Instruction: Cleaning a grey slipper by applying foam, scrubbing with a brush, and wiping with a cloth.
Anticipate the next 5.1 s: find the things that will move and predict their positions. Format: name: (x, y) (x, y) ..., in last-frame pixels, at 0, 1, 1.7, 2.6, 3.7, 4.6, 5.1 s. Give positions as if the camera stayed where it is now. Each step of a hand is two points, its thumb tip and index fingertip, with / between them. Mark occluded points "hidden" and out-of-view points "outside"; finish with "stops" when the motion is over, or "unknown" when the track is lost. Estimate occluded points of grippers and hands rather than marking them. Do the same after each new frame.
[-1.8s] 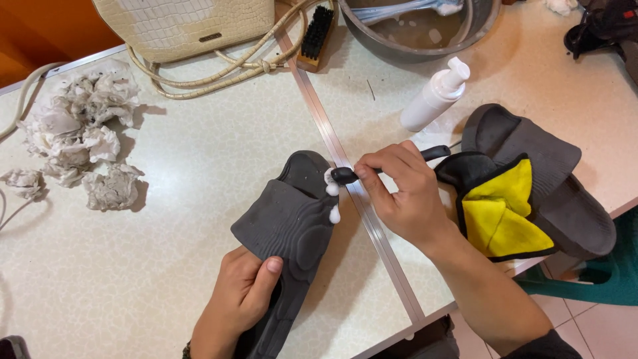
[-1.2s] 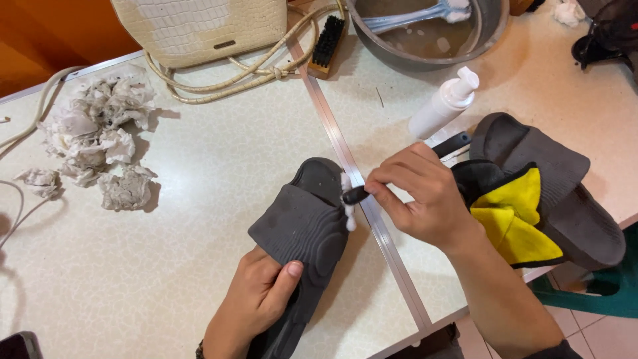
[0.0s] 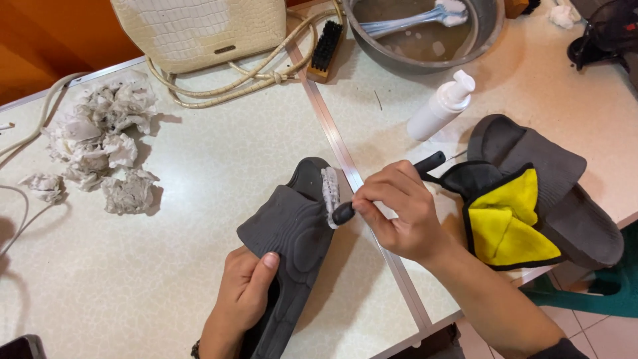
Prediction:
dark grey slipper: (289, 259) (282, 259) (295, 266) (283, 265) (301, 269) (310, 274) (298, 271)
black long-handled brush: (389, 186) (385, 192) (401, 169) (404, 168) (410, 203) (410, 193) (410, 196)
left hand: (270, 253)/(251, 283) (256, 245)/(245, 273) (275, 256)/(250, 280) (258, 253)/(242, 274) (280, 258)/(256, 280) (292, 268)/(264, 290) (289, 275)/(258, 301)
right hand: (355, 201)/(359, 203) (350, 213)/(353, 211) (370, 182)/(372, 188) (370, 175)/(377, 185) (367, 222)/(372, 221) (381, 201)/(386, 213) (363, 218)/(375, 223)

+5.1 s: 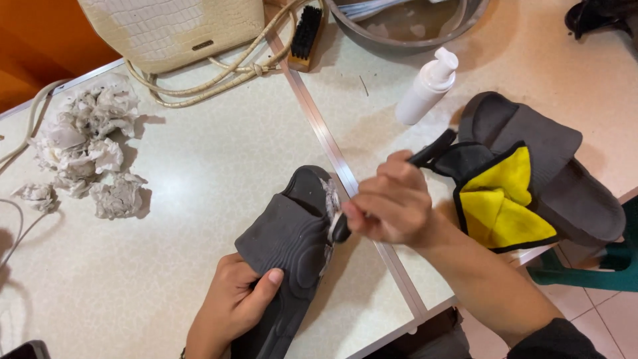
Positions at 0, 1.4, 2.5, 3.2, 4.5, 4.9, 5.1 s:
dark grey slipper: (287, 264) (256, 261) (252, 213) (273, 236) (265, 236) (263, 227) (267, 223)
black long-handled brush: (393, 182) (371, 164) (368, 186) (388, 175) (387, 160) stops
left hand: (278, 269)/(248, 296) (236, 272)/(201, 253) (176, 178)/(200, 180) (241, 232)/(211, 268) (239, 225)/(238, 209) (238, 210)/(233, 180) (246, 209)/(256, 195)
right hand: (346, 208)/(361, 213) (335, 184)/(333, 175) (344, 207)/(347, 201) (364, 197)/(357, 185) (378, 174)/(356, 155) (353, 172)/(345, 160) (357, 180)/(349, 161)

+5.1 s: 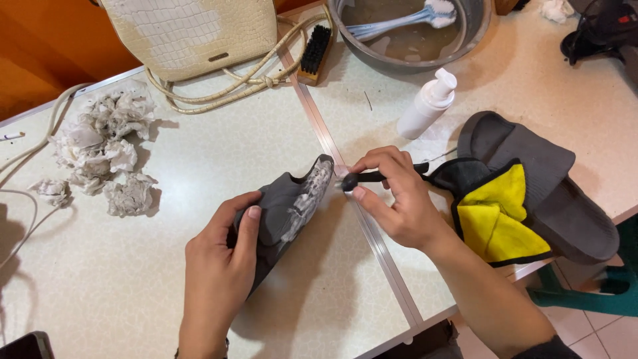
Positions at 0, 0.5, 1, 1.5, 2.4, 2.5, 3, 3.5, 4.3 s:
dark grey slipper: (271, 227) (260, 231) (264, 258) (267, 253) (264, 256) (267, 252) (267, 255) (264, 253) (266, 248)
black long-handled brush: (385, 175) (389, 182) (338, 211) (328, 196) (331, 219) (325, 191) (317, 205) (325, 207) (361, 200)
left hand: (252, 213)/(261, 201) (250, 194)/(250, 201) (278, 214)/(238, 247) (276, 206)/(253, 243) (269, 203)/(242, 246) (272, 201)/(246, 244) (270, 205)/(248, 245) (269, 206)/(245, 246) (265, 205)/(241, 241)
right hand: (358, 190)/(351, 172) (368, 212)/(363, 198) (290, 262)/(318, 250) (282, 226)/(317, 237) (277, 258)/(321, 266) (281, 229)/(316, 237) (273, 231)/(306, 246) (286, 242)/(323, 247) (328, 216)/(351, 239)

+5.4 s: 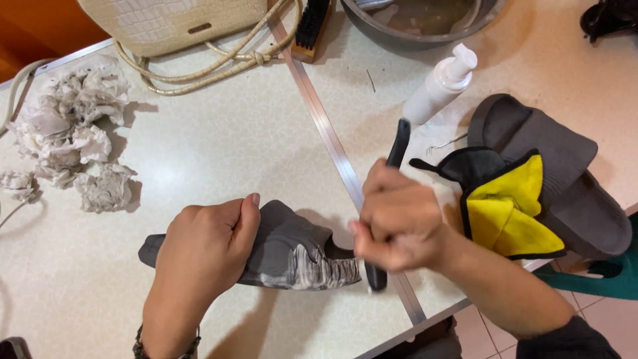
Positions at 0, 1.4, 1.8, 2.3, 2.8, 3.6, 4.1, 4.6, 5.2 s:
black long-handled brush: (386, 204) (383, 187) (375, 209) (375, 208) (370, 210) (372, 205) (356, 221) (343, 221) (338, 172)
left hand: (254, 201)/(224, 243) (251, 203)/(223, 247) (250, 204)/(221, 248) (251, 204)/(223, 248) (254, 204)/(227, 248) (254, 204)/(227, 249) (261, 206)/(240, 249) stops
right hand: (358, 221)/(383, 244) (355, 194)/(375, 218) (350, 225)/(373, 250) (348, 222)/(371, 250) (338, 219)/(365, 247) (332, 209)/(364, 239) (317, 235)/(361, 258) (303, 239)/(351, 258) (309, 193)/(327, 222)

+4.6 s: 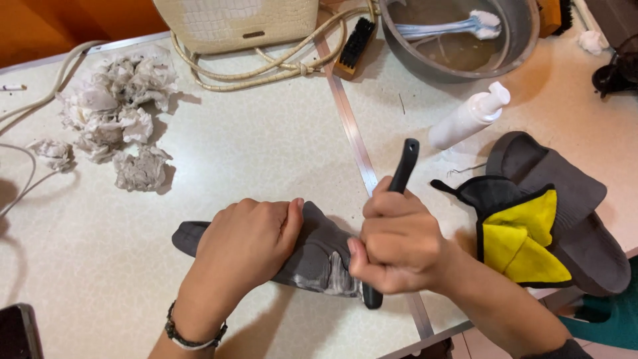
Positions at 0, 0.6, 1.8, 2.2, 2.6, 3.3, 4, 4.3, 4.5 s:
black long-handled brush: (389, 222) (385, 178) (360, 201) (366, 229) (372, 187) (366, 205) (417, 202) (396, 174) (392, 162)
right hand: (349, 235)/(392, 257) (354, 194)/(369, 223) (320, 216)/(347, 241) (317, 225)/(347, 255) (323, 196)/(348, 226) (335, 216)/(353, 247) (354, 220)/(412, 249) (356, 191)/(368, 223) (345, 172)/(378, 204)

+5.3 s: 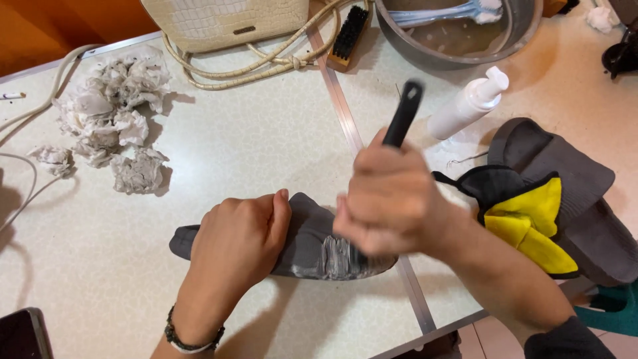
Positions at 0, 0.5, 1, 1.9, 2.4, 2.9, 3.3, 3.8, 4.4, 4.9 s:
black long-handled brush: (384, 173) (382, 166) (361, 205) (357, 212) (358, 218) (367, 205) (369, 194) (368, 201) (364, 210) (371, 214)
right hand: (355, 194)/(368, 222) (352, 195)/(376, 219) (315, 230)/(368, 248) (313, 235)/(359, 256) (314, 241)/(362, 261) (326, 226)/(367, 249) (340, 212)/(381, 233) (336, 221)/(381, 235) (335, 230)/(375, 249) (330, 239)/(376, 253)

